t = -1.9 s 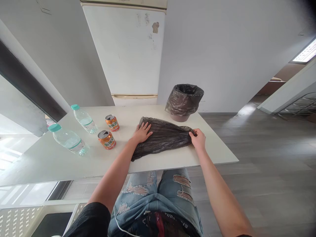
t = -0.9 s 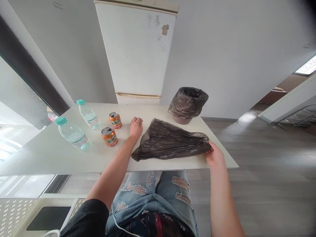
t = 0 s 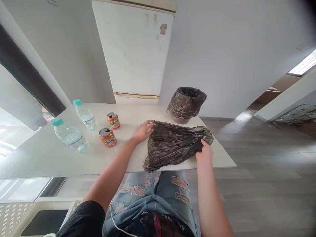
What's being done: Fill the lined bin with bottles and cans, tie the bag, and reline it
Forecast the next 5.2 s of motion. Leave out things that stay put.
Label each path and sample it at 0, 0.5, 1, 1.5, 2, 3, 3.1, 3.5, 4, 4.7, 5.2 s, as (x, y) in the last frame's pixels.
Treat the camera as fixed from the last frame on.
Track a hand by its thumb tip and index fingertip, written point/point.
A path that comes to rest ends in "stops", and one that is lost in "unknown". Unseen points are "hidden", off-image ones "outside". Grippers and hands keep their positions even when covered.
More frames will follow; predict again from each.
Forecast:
spare black trash bag: (173, 143) (165, 146) (164, 143) (158, 147) (158, 148) (160, 145) (161, 145) (160, 149) (161, 157) (162, 143) (163, 141)
left hand: (153, 125)/(157, 121) (160, 131)/(164, 128) (158, 125)/(162, 122) (157, 129)/(160, 123) (160, 130)/(161, 123) (148, 136)/(152, 135) (146, 153)/(151, 145) (136, 166)/(151, 168) (141, 165)/(152, 153) (149, 127)/(152, 129) (165, 137)/(165, 127)
right hand: (201, 134)/(202, 134) (181, 128)/(186, 119) (151, 142)/(153, 130) (158, 130)/(160, 123) (159, 133)/(159, 125) (177, 131)/(174, 130) (179, 144)/(177, 140) (177, 166)/(172, 159) (180, 165)/(171, 162) (176, 134)/(176, 137) (176, 134)/(178, 131)

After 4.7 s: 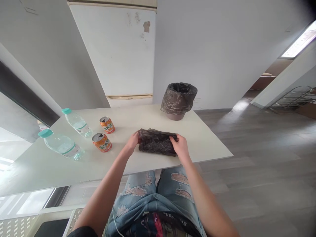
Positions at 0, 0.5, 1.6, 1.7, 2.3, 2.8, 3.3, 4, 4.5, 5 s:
spare black trash bag: (157, 142) (159, 140) (161, 140) (161, 140) (161, 141) (159, 140) (159, 143) (159, 151) stops
left hand: (143, 128)/(147, 129) (160, 136)/(160, 126) (163, 140)/(161, 129) (163, 140)/(161, 129) (162, 140)/(162, 130) (152, 132)/(153, 132) (147, 153)/(150, 150) (147, 158)/(151, 155) (147, 146)/(149, 144) (147, 140)/(148, 137)
right hand: (171, 132)/(171, 134) (171, 132)/(173, 128) (164, 136)/(164, 129) (164, 137)/(164, 129) (164, 137)/(164, 129) (170, 133)/(168, 125) (168, 158)/(167, 148) (177, 163)/(172, 154) (177, 150)/(175, 149) (171, 141)/(170, 140)

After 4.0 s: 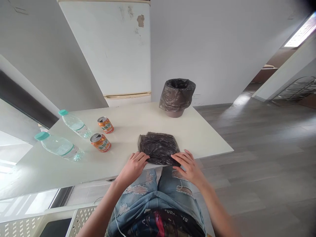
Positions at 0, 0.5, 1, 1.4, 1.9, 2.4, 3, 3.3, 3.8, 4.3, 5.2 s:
left hand: (146, 157)/(150, 154) (146, 145)/(147, 143) (146, 139)/(147, 136) (164, 149)/(165, 138) (163, 150)/(164, 137) (159, 148)/(159, 136) (157, 149)/(157, 135) (164, 138)/(166, 126) (174, 132)/(173, 128) (174, 136)/(169, 129) (163, 139)/(158, 130)
right hand: (176, 161)/(171, 152) (176, 148)/(174, 147) (171, 139)/(170, 138) (164, 142)/(161, 135) (165, 143)/(164, 135) (166, 143)/(166, 134) (171, 144)/(170, 135) (172, 144)/(171, 135) (173, 149)/(171, 136) (173, 147)/(171, 136) (172, 144)/(170, 135)

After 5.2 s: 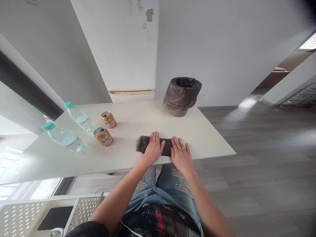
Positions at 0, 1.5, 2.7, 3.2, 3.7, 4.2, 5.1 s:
spare black trash bag: (160, 146) (155, 144) (155, 154) (156, 149) (152, 145) stops
left hand: (164, 137)/(159, 128) (149, 146)/(150, 140) (141, 159)/(152, 152) (148, 150)/(148, 153) (146, 143)/(146, 145) (146, 141)/(145, 139) (139, 141)/(142, 141)
right hand: (173, 143)/(172, 134) (173, 156)/(169, 153) (169, 157)/(162, 153) (168, 152)/(166, 153) (161, 142)/(161, 142) (163, 142)/(163, 137) (154, 150)/(151, 140)

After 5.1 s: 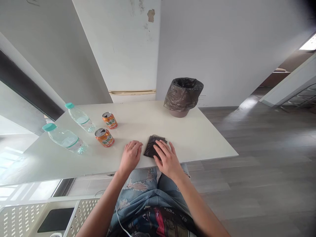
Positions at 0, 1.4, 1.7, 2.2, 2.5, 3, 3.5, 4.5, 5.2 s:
spare black trash bag: (155, 146) (202, 138) (205, 137) (208, 140) stops
small bin with black liner: (183, 97) (183, 97) (183, 97) (183, 97) (181, 98) (161, 107) (140, 117) (145, 117) (145, 117)
clear bottle with teal cap: (66, 139) (66, 139) (66, 139) (66, 139) (66, 139) (66, 139) (66, 139) (66, 139) (19, 100)
left hand: (140, 142)/(144, 142) (137, 144)/(139, 144) (137, 144)/(139, 144) (137, 144)/(139, 145) (136, 144)/(139, 145) (137, 145)/(139, 145) (136, 145)/(139, 144) (118, 145)/(120, 146) outside
right hand: (156, 151)/(153, 141) (201, 139)/(199, 130) (202, 136)/(200, 129) (213, 105)/(216, 95) (193, 90)/(188, 81) (168, 99)/(160, 97) (151, 117)/(153, 95) (166, 123)/(165, 124) (166, 123)/(164, 124)

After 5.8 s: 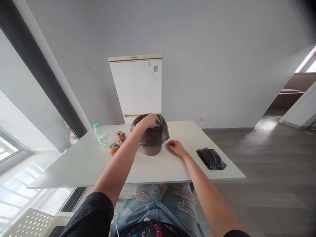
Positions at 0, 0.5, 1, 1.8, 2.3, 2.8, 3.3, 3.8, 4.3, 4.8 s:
clear bottle with teal cap: (101, 136) (102, 135) (102, 133) (155, 122) (153, 126) stops
orange soda can: (114, 149) (114, 149) (114, 149) (114, 149) (114, 149) (114, 149) (116, 123) (141, 121) hidden hidden
left hand: (156, 123)/(161, 120) (107, 103)/(104, 102) (98, 120)/(99, 118) (155, 112)/(158, 108) (154, 113)/(158, 110) (118, 140)/(110, 134) (118, 120)/(110, 114) (145, 120)/(140, 110) (121, 125)/(115, 121) (125, 130)/(119, 129)

